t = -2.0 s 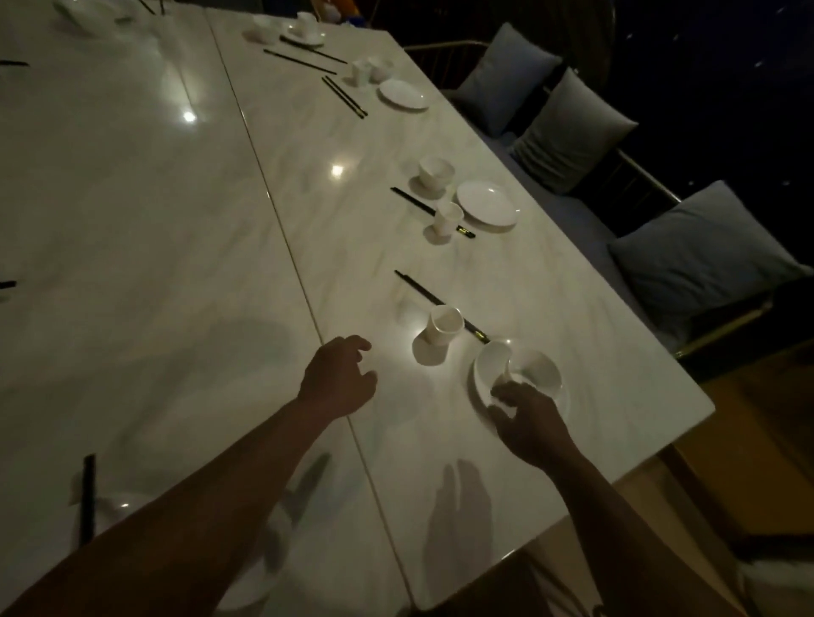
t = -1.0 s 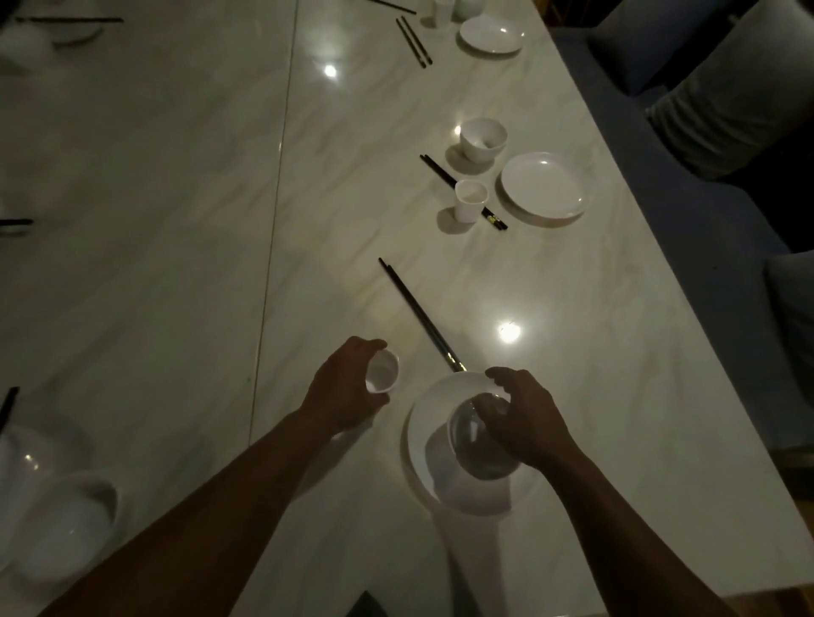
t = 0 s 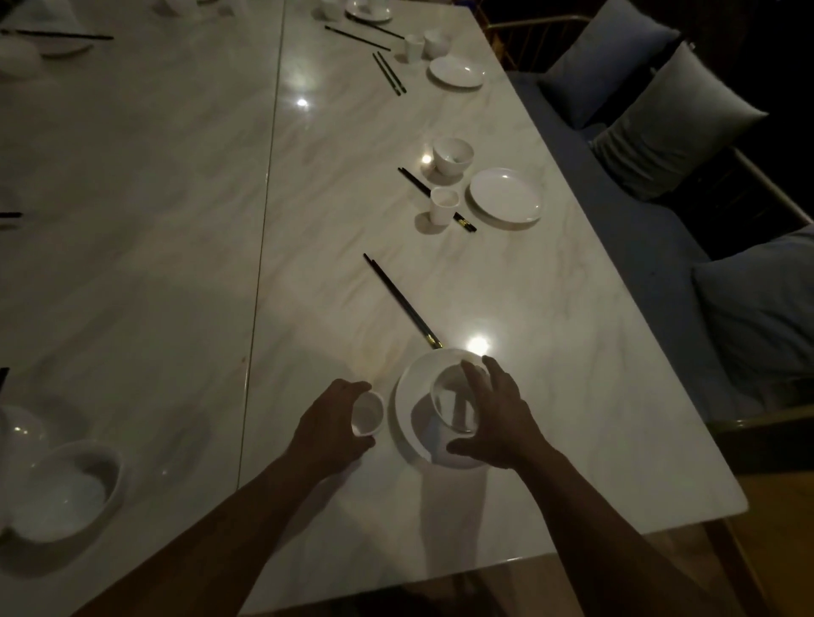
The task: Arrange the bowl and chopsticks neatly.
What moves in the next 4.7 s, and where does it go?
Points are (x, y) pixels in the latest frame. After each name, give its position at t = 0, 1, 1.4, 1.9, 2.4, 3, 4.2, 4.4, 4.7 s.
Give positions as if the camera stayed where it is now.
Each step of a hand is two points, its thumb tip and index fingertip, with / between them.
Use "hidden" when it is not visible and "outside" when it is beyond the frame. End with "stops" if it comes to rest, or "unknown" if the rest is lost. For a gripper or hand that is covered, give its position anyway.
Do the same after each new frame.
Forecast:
white bowl: (462, 398) (558, 384) (551, 386) (546, 390) stops
black chopstick: (401, 302) (401, 302) (401, 302) (401, 302) (401, 302) (401, 302) (399, 298) (401, 296) (396, 272)
black chopstick: (404, 300) (404, 300) (404, 300) (404, 300) (404, 300) (404, 300) (443, 281) (473, 268) (490, 276)
left hand: (378, 444)/(366, 385) (460, 400)/(438, 358) (463, 419)/(439, 377) (461, 415)/(434, 373) (467, 413)/(439, 372) (436, 357)/(416, 334) (409, 289)/(393, 305) (405, 295)/(394, 300) (404, 273)/(396, 283)
right hand: (445, 452)/(466, 361) (537, 406)/(563, 347) (530, 406)/(555, 353) (547, 434)/(541, 352) (552, 439)/(542, 356) (502, 337)/(497, 337) (448, 289)/(448, 285) (476, 280)/(478, 277) (488, 292)/(492, 287)

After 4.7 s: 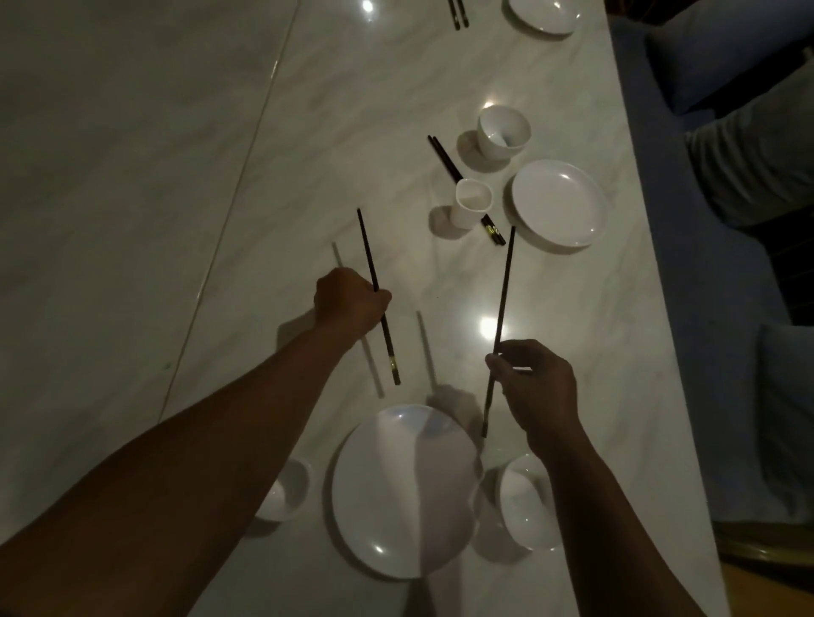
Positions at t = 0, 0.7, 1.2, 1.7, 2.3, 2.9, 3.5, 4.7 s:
black chopstick: (378, 296) (396, 490) (399, 483) (402, 475) stops
black chopstick: (499, 333) (441, 494) (432, 492) (413, 480) (412, 480) (412, 477) (414, 478) (403, 474)
left hand: (389, 298)/(377, 308) (404, 480)/(399, 486) (409, 465)/(398, 469) (381, 448)/(373, 428) (358, 431)/(349, 408) (365, 433)/(353, 407) (369, 413)/(361, 389) (634, 446)/(613, 425)
right hand: (489, 357)/(496, 349) (438, 499)/(442, 489) (432, 495)/(435, 487) (416, 486)/(416, 478) (401, 490)/(417, 479) (404, 486)/(415, 483) (407, 482)/(420, 477) (701, 485)/(686, 472)

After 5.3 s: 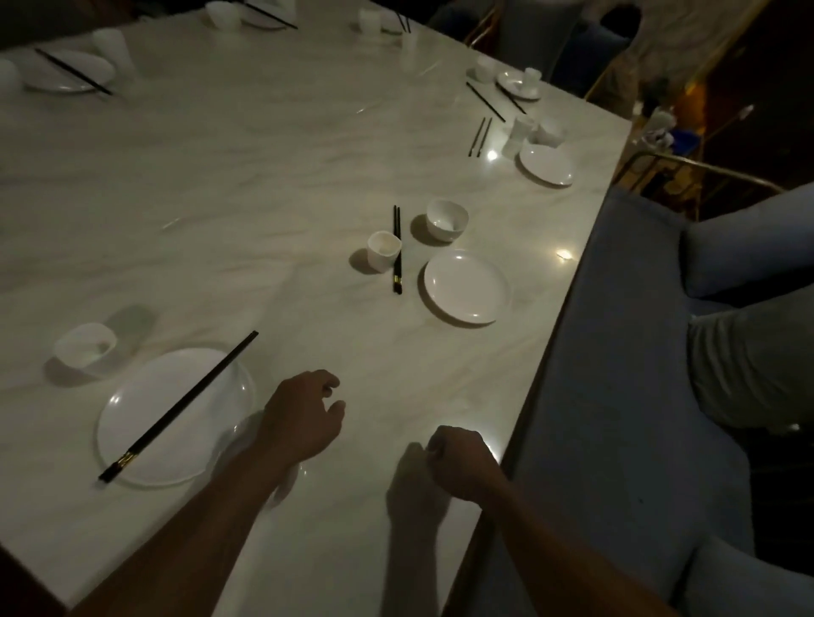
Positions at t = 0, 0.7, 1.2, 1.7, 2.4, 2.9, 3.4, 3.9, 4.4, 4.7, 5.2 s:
small white cup: (383, 249) (383, 249) (387, 246) (376, 255) (449, 324) (451, 328) (452, 328) (456, 325) stops
white bowl: (445, 219) (451, 214) (444, 222) (441, 222) (466, 226) (501, 238) (507, 241) (513, 235) stops
left hand: (343, 403)/(337, 384) (379, 291)/(352, 267) (409, 261)/(381, 224) (397, 262)/(376, 232) (466, 328)/(443, 310) (474, 336)/(443, 315) (476, 330)/(450, 316) (486, 324)/(448, 310) (404, 257)/(394, 256) (395, 244)/(388, 250) (379, 253)/(377, 258)
right hand: (429, 454)/(430, 453) (434, 242)/(432, 221) (461, 245)/(425, 206) (457, 245)/(425, 207) (487, 243)/(446, 210) (519, 258)/(480, 222) (525, 262)/(486, 227) (530, 261)/(486, 223) (459, 221)/(451, 225) (435, 237)/(432, 239) (397, 241)/(405, 244)

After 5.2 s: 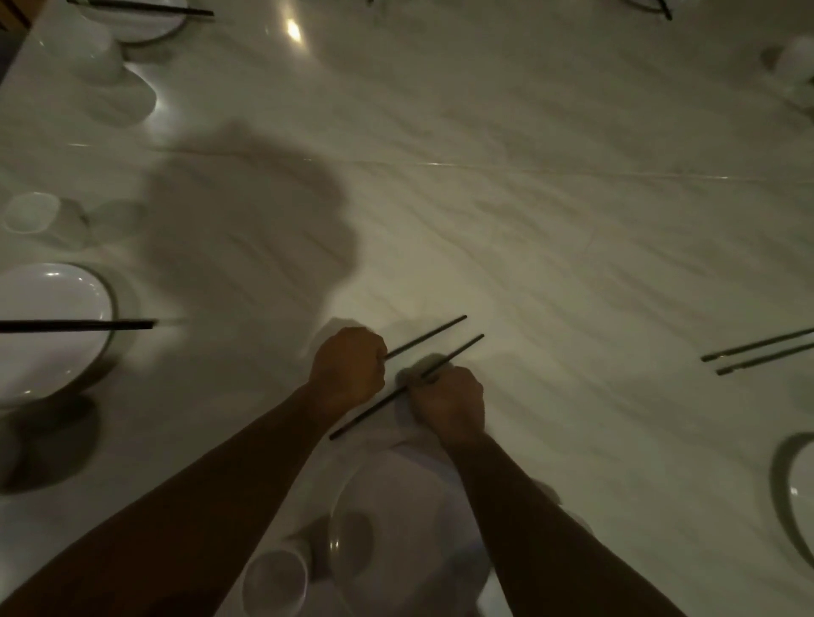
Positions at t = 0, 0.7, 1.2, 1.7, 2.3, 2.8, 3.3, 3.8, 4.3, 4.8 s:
black chopstick: (390, 355) (372, 397) (405, 532) (403, 546) (411, 558) stops
black chopstick: (408, 387) (475, 352) (435, 524) (427, 524) (417, 525) (420, 517) (422, 516) (421, 519) (383, 474) (383, 474)
left hand: (379, 362)/(378, 363) (373, 405)/(367, 401) (415, 524)/(404, 509) (398, 519)/(390, 507) (352, 493)/(350, 465) (357, 482)/(355, 455) (356, 484)/(355, 458) (358, 484)/(354, 457) (461, 453)/(457, 427) (718, 435)/(691, 409)
right hand: (404, 373)/(421, 383) (471, 359)/(473, 364) (421, 529)/(427, 525) (412, 528)/(419, 526) (390, 529)/(407, 525) (387, 531)/(407, 511) (389, 534)/(407, 515) (390, 532)/(409, 523) (571, 478)/(568, 451) (793, 451)/(774, 434)

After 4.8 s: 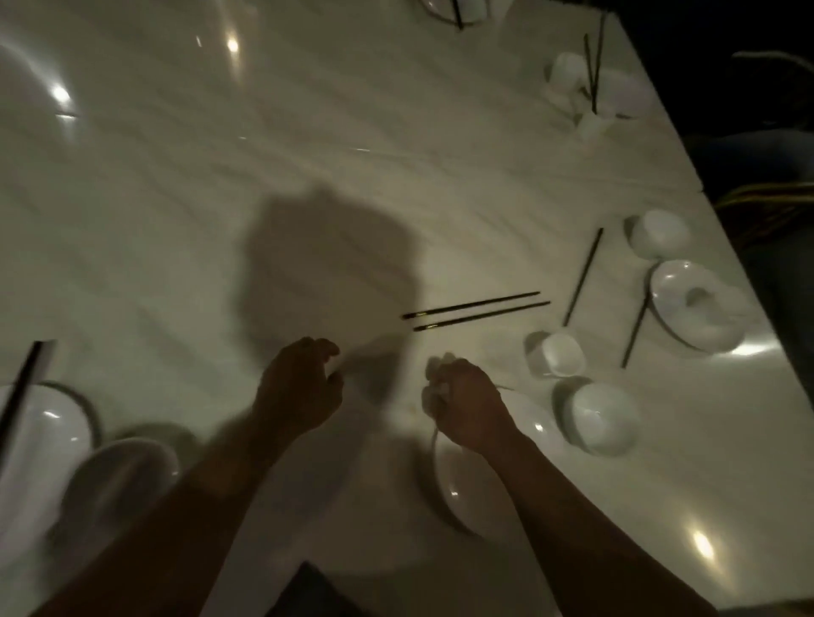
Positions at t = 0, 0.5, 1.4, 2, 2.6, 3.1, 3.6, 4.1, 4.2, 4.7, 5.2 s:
small white cup: (557, 355) (557, 355) (541, 356) (425, 482) (426, 499) (418, 502) stops
white bowl: (600, 417) (600, 417) (604, 424) (620, 464) (617, 463) (632, 475) stops
black chopstick: (471, 305) (471, 305) (471, 305) (471, 305) (471, 305) (471, 305) (484, 303) (453, 288) (437, 280) (449, 317) (505, 452)
black chopstick: (482, 315) (482, 315) (482, 315) (482, 315) (482, 315) (482, 315) (482, 315) (490, 316) (482, 317) (511, 280) (562, 347)
left hand: (342, 374)/(336, 353) (496, 386)/(493, 347) (553, 384)/(546, 330) (451, 521)/(434, 452) (453, 541)/(446, 467) (478, 408)/(454, 373) (469, 308)/(465, 296) (449, 292)/(441, 293) (434, 286)/(428, 285) (447, 324)/(442, 326) (508, 444)/(497, 434)
right hand: (435, 395)/(433, 382) (586, 392)/(583, 388) (601, 470)/(586, 387) (614, 515)/(605, 416) (610, 521)/(592, 435) (598, 395)/(594, 396) (521, 343)/(518, 348) (484, 304)/(487, 328) (477, 304)/(481, 324) (507, 282)/(512, 291) (562, 351)/(565, 343)

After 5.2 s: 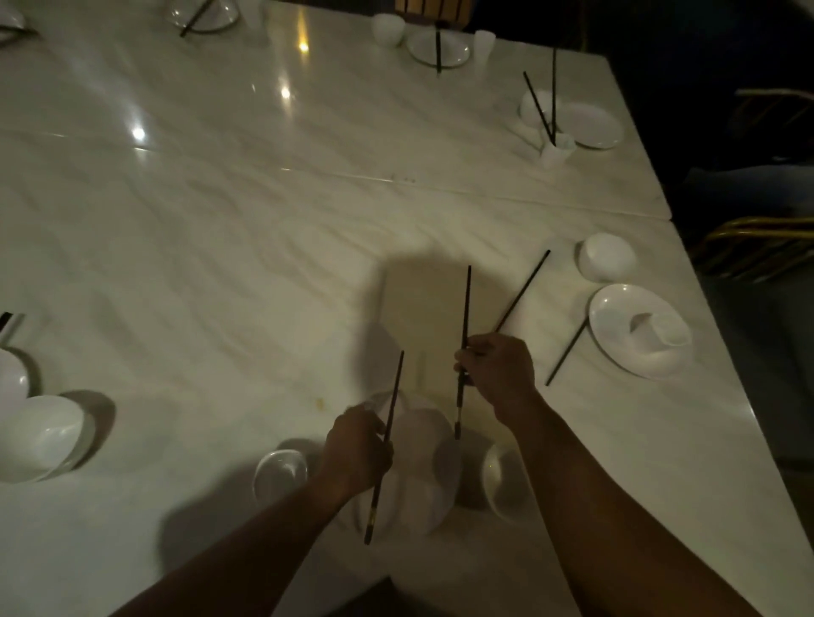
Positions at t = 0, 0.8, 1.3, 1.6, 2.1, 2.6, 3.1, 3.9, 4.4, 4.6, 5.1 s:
black chopstick: (463, 352) (452, 410) (407, 460) (401, 461) (395, 458) (396, 456) (399, 456) (404, 450) stops
left hand: (392, 439)/(387, 430) (397, 443)/(383, 428) (349, 430)/(358, 408) (343, 430)/(355, 409) (340, 428)/(350, 404) (341, 423)/(351, 395) (352, 418)/(360, 390) (415, 392)/(420, 370) (537, 372)/(530, 350) (607, 387)/(594, 366) (637, 402)/(617, 379)
right hand: (457, 354)/(465, 348) (445, 411)/(455, 398) (406, 457)/(410, 447) (405, 455)/(411, 444) (399, 448)/(404, 446) (388, 452)/(401, 445) (390, 454)/(402, 444) (502, 407)/(505, 402) (636, 411)/(632, 407) (686, 427)/(681, 428) (728, 405)/(718, 389)

